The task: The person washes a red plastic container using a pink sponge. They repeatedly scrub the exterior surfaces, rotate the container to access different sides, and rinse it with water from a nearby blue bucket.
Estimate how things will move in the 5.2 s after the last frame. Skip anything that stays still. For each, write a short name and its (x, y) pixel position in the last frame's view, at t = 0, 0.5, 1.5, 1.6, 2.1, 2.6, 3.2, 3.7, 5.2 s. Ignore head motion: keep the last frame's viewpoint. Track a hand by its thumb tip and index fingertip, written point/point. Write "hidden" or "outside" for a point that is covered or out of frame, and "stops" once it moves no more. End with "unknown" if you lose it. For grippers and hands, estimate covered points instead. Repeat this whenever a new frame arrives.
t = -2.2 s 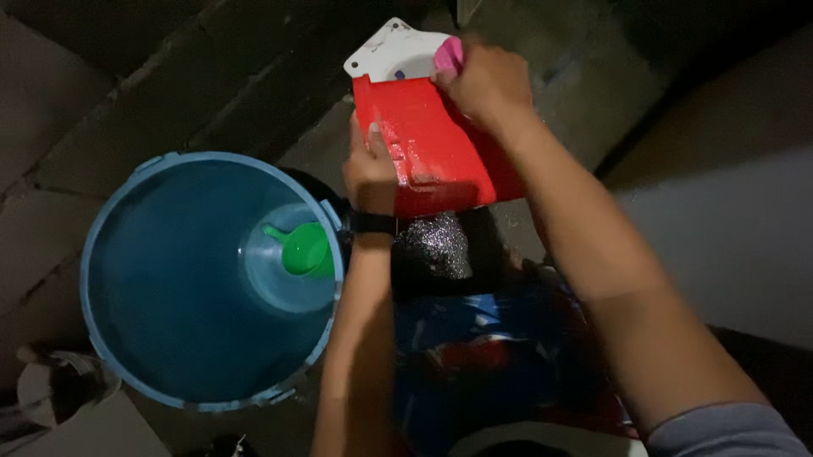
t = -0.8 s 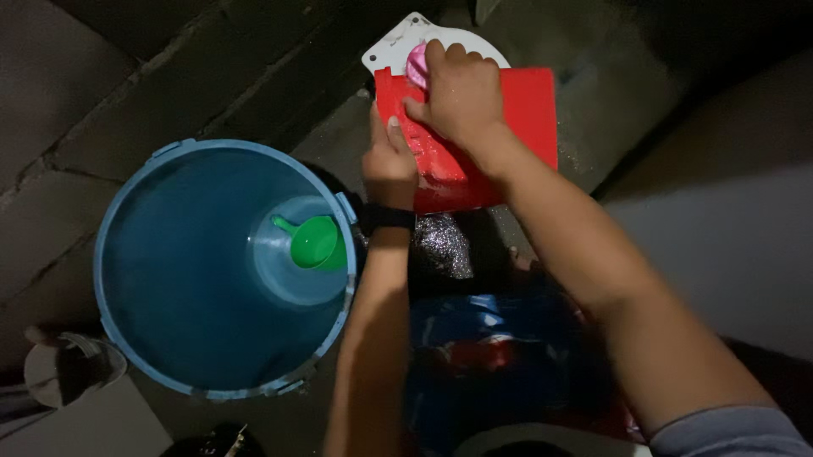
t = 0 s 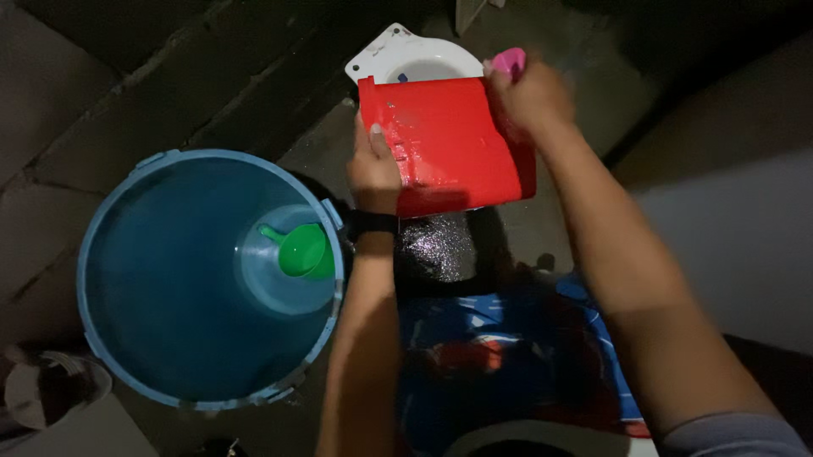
red plastic container: (448, 146) (451, 145) (446, 141) (452, 141) (442, 139) (454, 131) (466, 176) (476, 198) (464, 191)
pink scrub brush: (508, 65) (447, 80) (522, 131) (465, 157) (534, 140) (549, 127) (591, 193) (563, 177) (569, 156)
left hand: (375, 127)/(357, 107) (379, 133)/(365, 115) (377, 126)/(374, 118) (378, 126)/(376, 118) (373, 125)/(377, 116) (427, 211)/(411, 194) (398, 168)/(401, 168) (422, 217)/(405, 197) (398, 205)/(394, 195)
right hand: (482, 68)/(506, 83) (426, 86)/(458, 71) (498, 138)/(524, 138) (455, 157)/(479, 155) (515, 143)/(545, 145) (531, 127)/(554, 129) (592, 177)/(595, 180) (562, 164)/(561, 172) (556, 152)/(573, 153)

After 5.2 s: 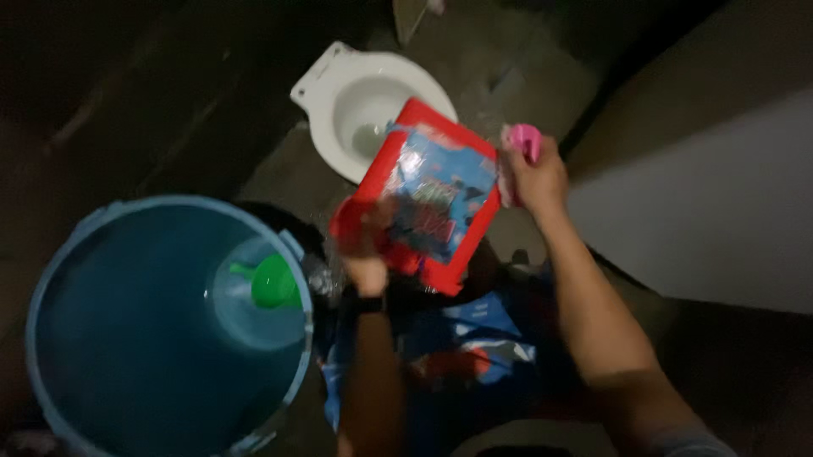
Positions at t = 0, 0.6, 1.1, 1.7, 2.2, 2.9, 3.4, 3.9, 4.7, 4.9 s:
red plastic container: (426, 197) (393, 173) (391, 169) (388, 160) (378, 160) (378, 162) (387, 163) (382, 164) (380, 161) (377, 157)
pink scrub brush: (520, 152) (493, 159) (504, 207) (501, 183) (469, 148) (439, 114) (490, 191) (441, 114) (491, 167) (468, 138)
left hand: (363, 218)/(358, 209) (377, 186)/(329, 165) (439, 177)/(403, 139) (440, 180)/(405, 138) (438, 186)/(405, 146) (435, 185)/(403, 144) (435, 182)/(406, 145) (435, 190)/(405, 148) (435, 184)/(405, 145) (433, 183)/(403, 144)
right hand: (506, 151)/(523, 149) (483, 149)/(488, 148) (491, 198)/(502, 192) (486, 176)/(498, 167) (462, 157)/(476, 143) (430, 119)/(449, 106) (480, 197)/(495, 193) (431, 114)/(452, 107) (482, 173)/(496, 168) (454, 142)/(479, 141)

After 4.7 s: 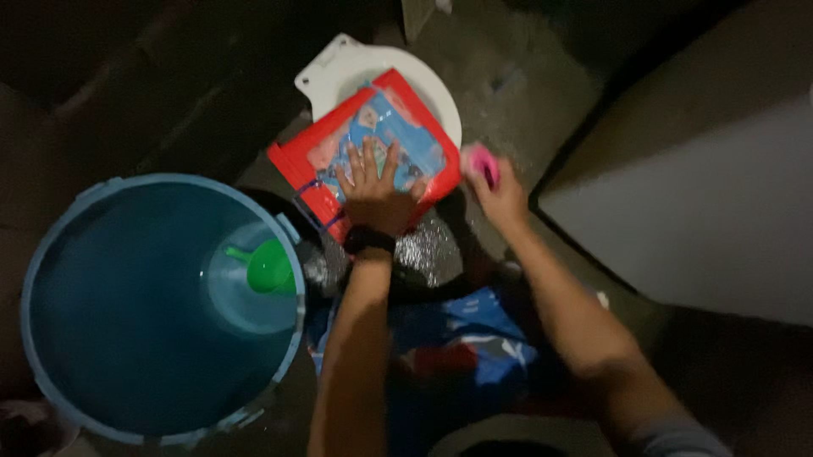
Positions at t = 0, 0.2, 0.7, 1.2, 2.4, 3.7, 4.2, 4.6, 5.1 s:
red plastic container: (368, 157) (366, 154) (369, 156) (369, 155) (367, 169) (360, 170) (358, 166) (391, 173) (423, 185)
pink scrub brush: (480, 166) (458, 137) (474, 172) (473, 165) (442, 133) (335, 188) (337, 195) (380, 210) (440, 229)
left hand: (423, 181)/(393, 142) (422, 181)/(392, 141) (424, 187)/(394, 145) (423, 188)/(393, 147) (351, 220)/(325, 194) (368, 206)/(292, 177) (358, 215)/(315, 182) (380, 221)/(363, 203) (421, 241)/(423, 217)
right hand: (472, 172)/(486, 167) (444, 140)/(469, 140) (464, 175)/(480, 169) (467, 179)/(483, 176) (430, 141)/(454, 134) (350, 171)/(344, 168) (357, 198)/(345, 187) (395, 227)/(388, 214) (371, 320)/(365, 296)

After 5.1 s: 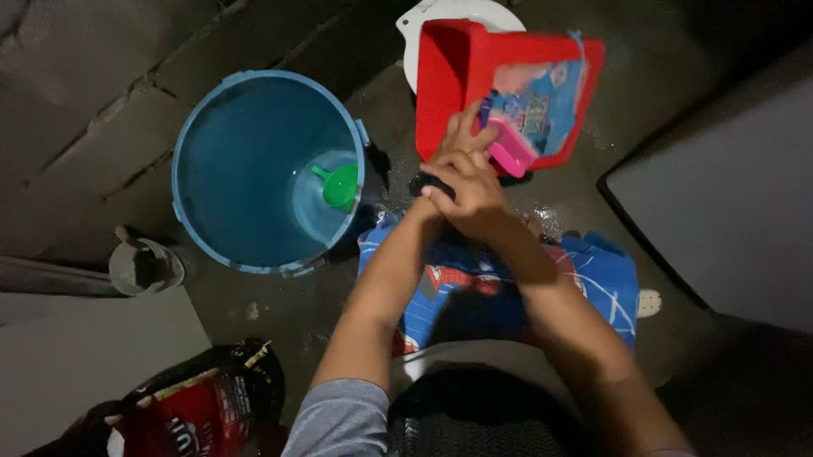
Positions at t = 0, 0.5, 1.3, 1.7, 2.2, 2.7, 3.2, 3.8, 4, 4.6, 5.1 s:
red plastic container: (506, 99) (507, 112) (510, 113) (519, 122) (544, 136) (521, 97) (493, 113) (495, 87) (494, 81) (508, 69) (511, 73)
pink scrub brush: (511, 146) (532, 161) (539, 172) (538, 164) (599, 173) (599, 126) (531, 114) (526, 59) (527, 55) (468, 125) (461, 101)
left hand: (490, 155)/(498, 131) (512, 165)/(522, 149) (514, 173)/(523, 164) (512, 173)/(522, 157) (497, 129)/(505, 105) (464, 98)/(455, 77) (430, 119)/(418, 108) (470, 157)/(465, 158) (477, 154)/(469, 147) (493, 152)/(487, 140) (502, 164)/(501, 165)
right hand: (432, 192)/(433, 168) (452, 214)/(455, 193) (489, 238)/(477, 219) (527, 200)/(549, 162) (602, 173)/(616, 163) (610, 121)/(612, 116) (541, 116)/(552, 108) (537, 63)/(547, 55) (520, 71)/(539, 56) (460, 139)/(478, 98) (453, 112)/(472, 70)

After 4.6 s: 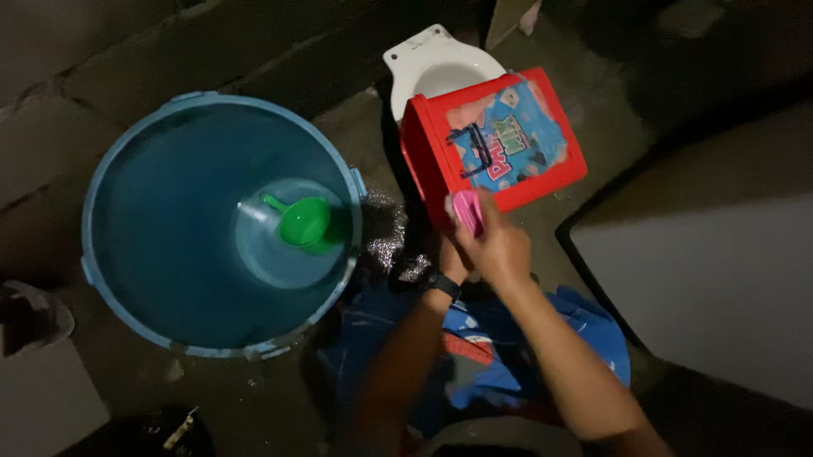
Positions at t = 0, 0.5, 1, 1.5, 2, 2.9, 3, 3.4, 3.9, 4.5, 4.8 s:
pink scrub brush: (466, 213) (459, 186) (444, 163) (445, 160) (471, 246) (442, 148) (461, 193) (473, 218) (426, 98) (471, 206) (425, 112)
left hand: (477, 228)/(469, 213) (481, 236)/(479, 235) (481, 228)/(483, 226) (493, 238)/(488, 234) (486, 238)/(483, 231) (491, 233)/(487, 231) (490, 232)/(490, 230) (493, 234)/(490, 226) (497, 245)/(487, 230) (497, 231)/(492, 223) (492, 233)/(487, 227)
right hand: (456, 227)/(478, 187) (449, 197)/(472, 157) (438, 176)/(457, 136) (442, 171)/(455, 132) (466, 259)/(489, 215) (438, 160)/(454, 124) (454, 202)/(471, 164) (466, 233)/(489, 192) (422, 113)/(440, 73) (462, 219)/(480, 180) (422, 127)/(437, 90)

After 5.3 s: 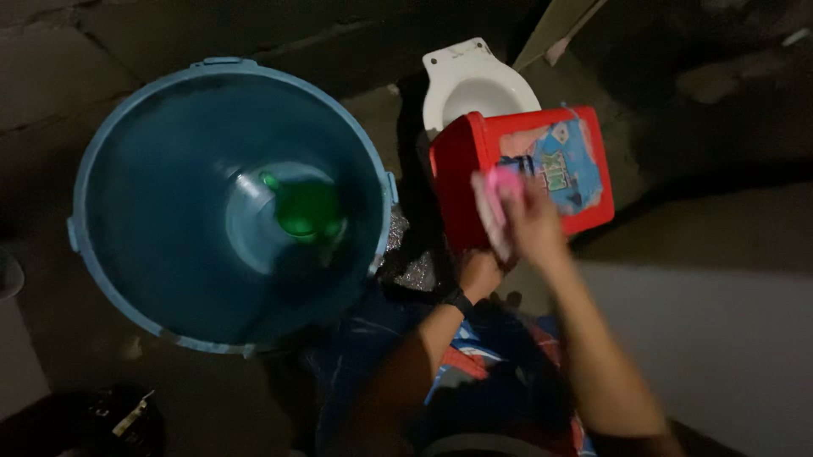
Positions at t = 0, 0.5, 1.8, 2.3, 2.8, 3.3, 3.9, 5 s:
red plastic container: (521, 178) (526, 170) (519, 172) (516, 168) (525, 170) (519, 160) (520, 156) (508, 153)
pink scrub brush: (499, 201) (510, 197) (483, 155) (500, 184) (564, 242) (578, 204) (545, 178) (529, 200)
left hand: (507, 263)/(498, 262) (489, 264)/(489, 258) (491, 240)/(502, 243) (482, 241)/(488, 243) (507, 260)/(502, 246) (493, 240)/(479, 235) (478, 241)/(475, 214) (481, 239)/(473, 217)
right hand: (511, 179)/(520, 168) (493, 201)/(531, 190) (474, 165)/(500, 147) (488, 196)/(520, 175) (542, 245)/(568, 237) (567, 202)/(586, 197) (530, 188)/(563, 170) (515, 204)/(545, 184)

